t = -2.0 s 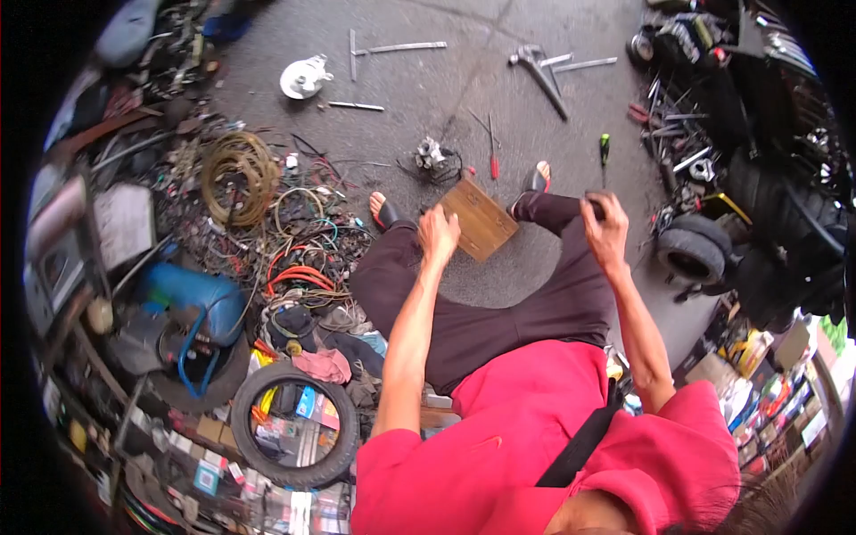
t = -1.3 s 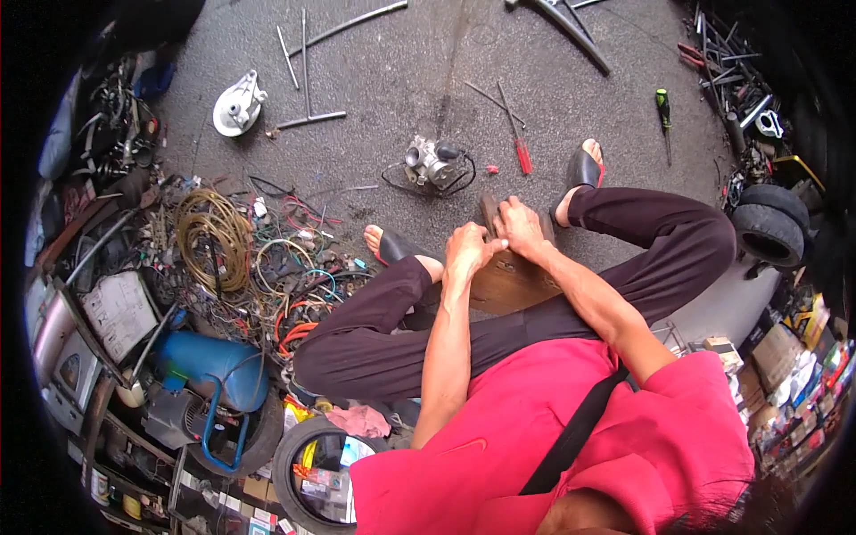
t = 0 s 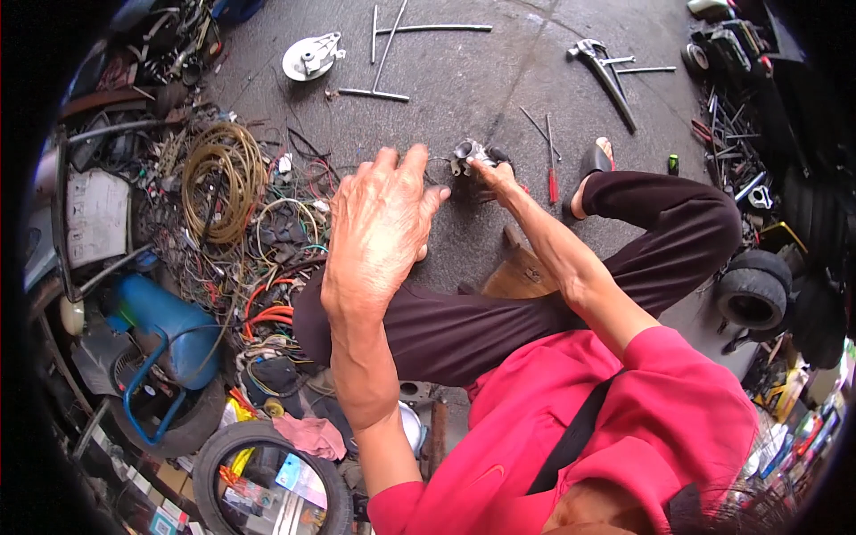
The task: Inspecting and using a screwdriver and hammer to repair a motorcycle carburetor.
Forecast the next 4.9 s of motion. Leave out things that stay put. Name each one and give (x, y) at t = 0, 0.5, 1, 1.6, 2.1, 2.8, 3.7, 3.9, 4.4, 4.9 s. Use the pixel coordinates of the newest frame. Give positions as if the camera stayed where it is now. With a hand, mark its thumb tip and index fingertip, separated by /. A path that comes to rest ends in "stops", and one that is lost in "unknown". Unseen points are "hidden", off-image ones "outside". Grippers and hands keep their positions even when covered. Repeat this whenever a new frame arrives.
silver motorcycle carburetor: (475, 160) (478, 148) (518, 108) (534, 79) (545, 68) (525, 83) (499, 100) (505, 99) (506, 75) (506, 63)
left hand: (438, 194)/(417, 150) (429, 180)/(404, 143) (489, 93)/(477, 72) (497, 17)/(463, 11) (541, 72)/(489, 12) (527, 29)/(471, 47) (511, 103)/(452, 68) (515, 104)/(452, 67) (562, 99)/(483, 33) (558, 124)/(503, 67)
right hand: (470, 159)/(481, 160) (502, 159)/(490, 152) (582, 123)/(545, 110) (602, 47)/(556, 56) (624, 41)/(577, 58) (598, 28)/(540, 94) (547, 98)/(541, 105) (548, 94)/(544, 95) (553, 70)/(536, 85) (546, 79)/(537, 66)

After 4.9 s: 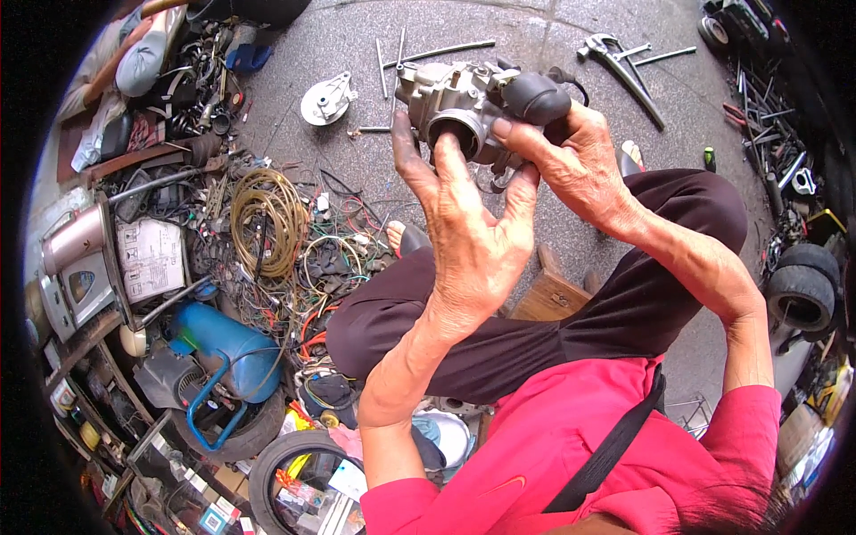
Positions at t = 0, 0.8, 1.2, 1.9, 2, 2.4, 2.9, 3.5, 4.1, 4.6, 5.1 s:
silver motorcycle carburetor: (471, 114) (479, 135) (412, 153) (382, 191) (373, 195) (379, 202) (410, 202) (398, 200) (367, 222) (410, 173) (429, 139)
left hand: (529, 175)/(459, 128) (518, 171)/(446, 105) (340, 149)/(417, 115) (346, 179)/(421, 127) (350, 185)/(410, 139) (359, 204)/(423, 163) (359, 186)/(449, 146) (359, 182)/(434, 141) (343, 197)/(408, 146) (354, 196)/(411, 165) (367, 157)/(413, 133)
right hand: (507, 130)/(504, 109) (506, 124)/(510, 129) (561, 56)/(532, 90) (536, 128)/(522, 125) (528, 141)/(513, 140) (531, 245)/(493, 192) (512, 249)/(467, 188) (510, 234)/(458, 190) (524, 230)/(498, 193) (512, 197)/(517, 184) (498, 173)/(502, 142)

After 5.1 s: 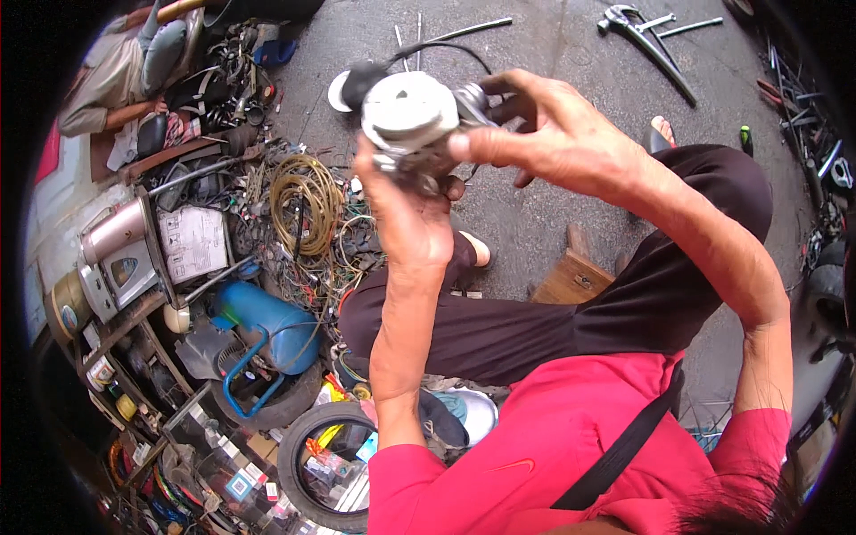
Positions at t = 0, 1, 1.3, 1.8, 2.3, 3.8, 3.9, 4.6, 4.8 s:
silver motorcycle carburetor: (412, 123) (447, 126) (398, 132) (446, 111) (436, 110) (435, 129) (434, 128) (436, 138) (432, 139)
left hand: (354, 146)/(406, 118) (407, 161)/(391, 119) (332, 164)/(382, 106) (384, 139)/(419, 93) (394, 140)/(414, 111) (336, 172)/(381, 126) (335, 172)/(380, 128) (345, 177)/(386, 134) (350, 169)/(388, 132)
right hand: (467, 151)/(491, 120) (520, 186)/(506, 83) (496, 173)/(499, 73) (504, 158)/(508, 60) (492, 140)/(500, 51) (484, 189)/(499, 81) (484, 190)/(499, 82) (481, 195)/(486, 97) (486, 202)/(474, 123)

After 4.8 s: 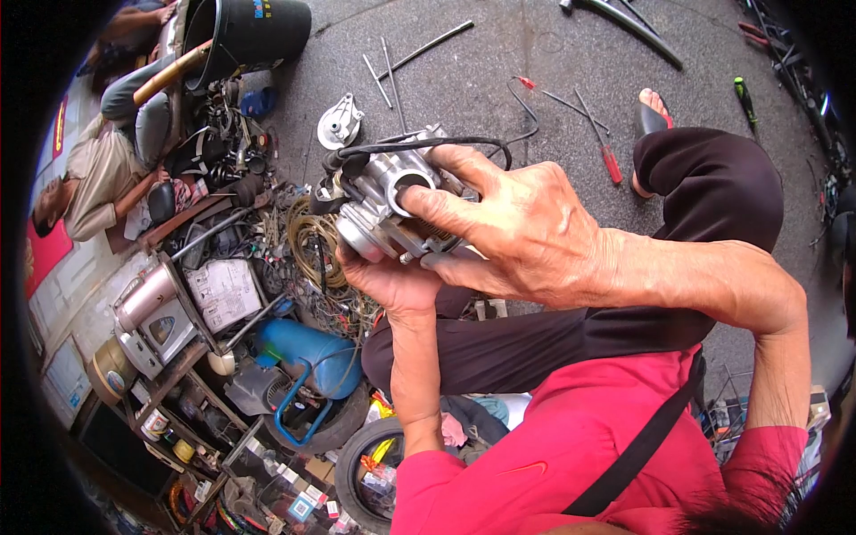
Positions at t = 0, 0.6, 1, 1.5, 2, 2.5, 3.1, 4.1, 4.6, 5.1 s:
silver motorcycle carburetor: (395, 201) (403, 196) (399, 199) (390, 206) (398, 204) (396, 212) (402, 183) (395, 185) (394, 183) (383, 177)
left hand: (334, 237)/(360, 194) (340, 242)/(368, 195) (335, 242)/(367, 192) (326, 252)/(363, 193) (327, 254)/(367, 189) (334, 250)/(358, 206) (342, 220)/(384, 174) (346, 226)/(381, 183) (337, 264)/(350, 189) (334, 251)/(352, 183)
right hand: (452, 257)/(416, 192) (462, 247)/(432, 187) (462, 255)/(423, 189) (449, 258)/(423, 155) (463, 262)/(431, 172) (462, 266)/(438, 189) (449, 166)/(470, 164) (433, 218)/(474, 144) (415, 254)/(447, 126) (414, 238)/(446, 130)

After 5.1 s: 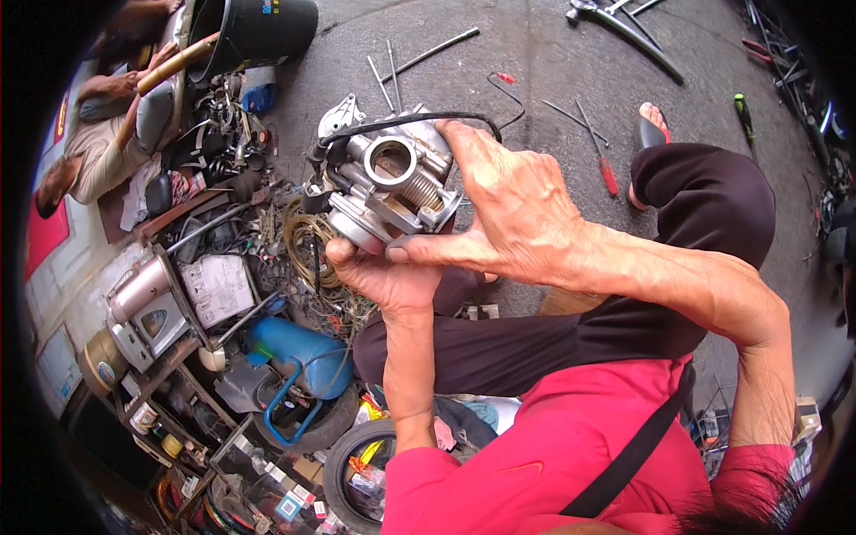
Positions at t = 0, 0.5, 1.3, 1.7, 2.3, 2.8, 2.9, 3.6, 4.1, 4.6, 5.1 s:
silver motorcycle carburetor: (388, 181) (369, 192) (385, 191) (383, 187) (384, 195) (379, 198) (379, 202) (386, 208) (385, 203) (386, 210) (390, 210)
left hand: (335, 251)/(355, 185) (308, 272)/(342, 181) (319, 250)/(349, 198) (319, 254)/(350, 195) (333, 257)/(355, 193) (319, 270)/(340, 196) (320, 276)/(340, 200) (316, 266)/(352, 207) (324, 273)/(346, 192) (314, 268)/(346, 211) (323, 256)/(361, 206)
right hand: (416, 242)/(452, 138) (425, 234)/(449, 229) (450, 195)/(456, 268) (449, 189)/(455, 269) (430, 241)/(455, 235) (435, 198)/(447, 283) (435, 204)/(452, 291) (429, 245)/(450, 274) (440, 224)/(450, 259) (444, 213)/(451, 292) (451, 217)/(461, 294)

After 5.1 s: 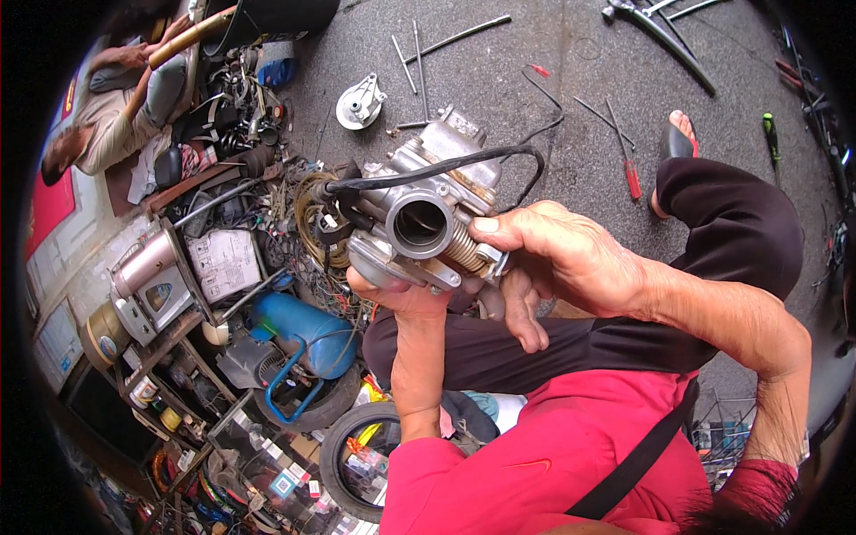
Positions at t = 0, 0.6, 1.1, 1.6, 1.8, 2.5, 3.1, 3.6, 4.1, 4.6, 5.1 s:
silver motorcycle carburetor: (419, 207) (419, 202) (449, 176) (457, 177) (450, 176) (434, 177) (417, 190) (438, 189) (486, 170) (476, 173) (469, 259)
left hand: (342, 249)/(386, 200) (345, 263)/(380, 190) (385, 241)/(434, 162) (404, 195)/(442, 165) (392, 196)/(432, 164) (374, 192)/(416, 164) (363, 232)/(406, 173) (388, 227)/(412, 174) (434, 210)/(457, 183) (390, 194)/(425, 163) (388, 245)/(432, 201)
right hand: (488, 223)/(487, 301) (476, 244)/(486, 256) (518, 169)/(500, 245) (531, 163)/(514, 214) (530, 155)/(507, 212) (504, 161)/(493, 212) (499, 197)/(489, 240) (497, 188)/(533, 181) (506, 214)/(514, 95) (506, 240)/(508, 110) (510, 275)/(499, 172)

